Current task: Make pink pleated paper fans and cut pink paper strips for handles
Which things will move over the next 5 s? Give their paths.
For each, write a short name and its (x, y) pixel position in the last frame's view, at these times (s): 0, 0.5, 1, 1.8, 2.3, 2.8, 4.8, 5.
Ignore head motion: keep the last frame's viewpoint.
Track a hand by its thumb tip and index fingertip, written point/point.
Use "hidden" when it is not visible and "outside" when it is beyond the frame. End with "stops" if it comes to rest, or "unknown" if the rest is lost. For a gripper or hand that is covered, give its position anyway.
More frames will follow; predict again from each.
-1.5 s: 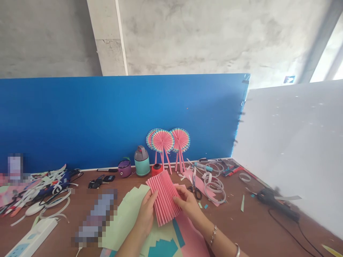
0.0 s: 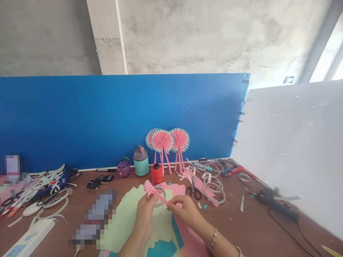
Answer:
pink pleated paper: (160, 198) (161, 198) (166, 207) (168, 205) (162, 198) (159, 198) (139, 188) (139, 188)
left hand: (164, 193)/(166, 193) (164, 193)/(166, 192) (160, 190)/(164, 189) (159, 190)/(167, 188) (158, 188)/(162, 190) (159, 189)/(163, 192) (144, 184)/(144, 184) (143, 184)/(142, 184)
right hand: (171, 204)/(170, 211) (174, 209)/(169, 208) (169, 209)/(171, 218) (169, 207)/(169, 214) (170, 207)/(171, 214) (174, 195)/(168, 201) (173, 200)/(169, 195) (170, 207)/(165, 203)

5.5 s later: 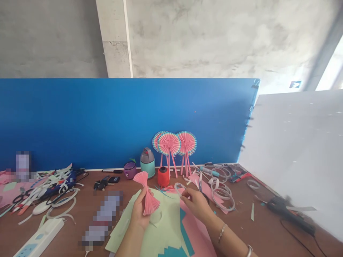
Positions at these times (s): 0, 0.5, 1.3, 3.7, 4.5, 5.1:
thin white tape roll: (181, 191) (186, 193) hidden (192, 203) stops
thin red thread: (170, 190) (170, 190) (170, 190) hidden (165, 154) (182, 158)
right hand: (187, 195)/(186, 199) (193, 207)/(186, 202) (181, 191)/(181, 195) unknown

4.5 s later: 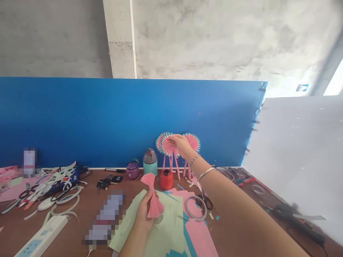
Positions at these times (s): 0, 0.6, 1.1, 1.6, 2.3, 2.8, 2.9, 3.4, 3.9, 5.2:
pink pleated paper: (153, 193) (153, 193) (162, 198) (157, 195) (144, 192) (145, 192) (144, 192) (149, 200) (154, 203) (152, 200)
thin red thread: (168, 156) (186, 160) (172, 190) (176, 193) (173, 191) (172, 208) (170, 207) (173, 215) (170, 202) (167, 177)
left hand: (157, 189)/(156, 191) (158, 190)/(158, 192) (165, 193)/(168, 189) (160, 191)/(160, 192) (148, 190)/(148, 188) (149, 189)/(149, 187) (148, 189)/(148, 188) (154, 197)/(152, 198) (160, 201)/(157, 201) (158, 198)/(156, 198)
right hand: (173, 137)/(174, 139) (194, 148)/(195, 150) (178, 191)/(178, 194) (187, 195)/(184, 196) (193, 185)/(193, 189) (196, 245)/(181, 241) (193, 238)/(178, 235) (190, 182)/(188, 187) (171, 194)/(174, 195) (170, 167)/(173, 169)

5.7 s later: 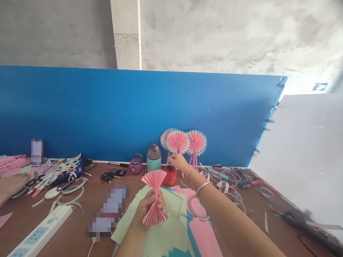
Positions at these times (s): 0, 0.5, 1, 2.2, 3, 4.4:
pink pleated paper: (156, 197) (156, 197) (156, 197) (134, 186) (160, 194) (179, 206)
thin red thread: (169, 168) (166, 167) (158, 167) (151, 163) (165, 196) (180, 195)
left hand: (160, 194)/(160, 195) (160, 195)/(161, 196) (159, 195)/(160, 194) (141, 184)/(138, 182) (165, 190)/(164, 190) (181, 204)/(186, 202)
right hand: (172, 160)/(171, 163) (174, 164)/(167, 161) (165, 165)/(160, 166) (170, 148)/(162, 148) (174, 200)/(165, 188) (185, 189)/(185, 192)

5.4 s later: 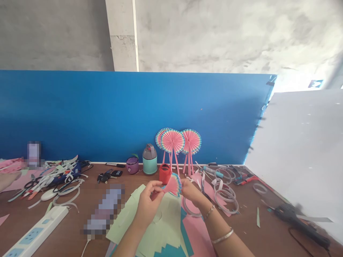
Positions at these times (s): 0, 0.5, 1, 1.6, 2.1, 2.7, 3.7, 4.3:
pink pleated paper: (165, 190) (156, 184) (170, 202) (176, 208) (170, 197) (175, 208) (161, 190) (173, 204)
thin red thread: (166, 191) (162, 189) (170, 189) (173, 191) (167, 202) (174, 194) (164, 192) (170, 192)
left hand: (166, 192)/(164, 185) (155, 190)/(155, 180) (167, 200)/(175, 186) (171, 207)/(178, 184) (168, 204)/(162, 179) (172, 207)/(173, 181) (159, 193)/(164, 194) (168, 202)/(175, 183)
right hand: (174, 190)/(176, 195) (174, 197)/(171, 203) (176, 184)/(175, 187) (174, 188)/(174, 191) (171, 203)/(172, 207) (178, 188)/(180, 192) (172, 191)/(169, 195) (173, 188)/(172, 194)

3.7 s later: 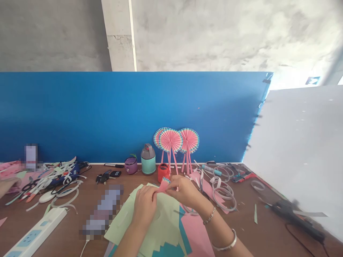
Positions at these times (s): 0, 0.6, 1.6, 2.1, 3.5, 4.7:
pink pleated paper: (160, 189) (172, 203) (157, 186) (162, 190) (154, 184) (173, 201)
thin red thread: (162, 191) (168, 191) (160, 193) (163, 193) (159, 190) (173, 195)
left hand: (157, 193)/(163, 193) (167, 201)/(173, 182) (156, 190)/(151, 180) (160, 195)/(165, 185) (155, 186)/(147, 179) (170, 200)/(168, 177)
right hand: (170, 190)/(168, 194) (171, 187)/(170, 193) (171, 197)/(168, 203) unknown

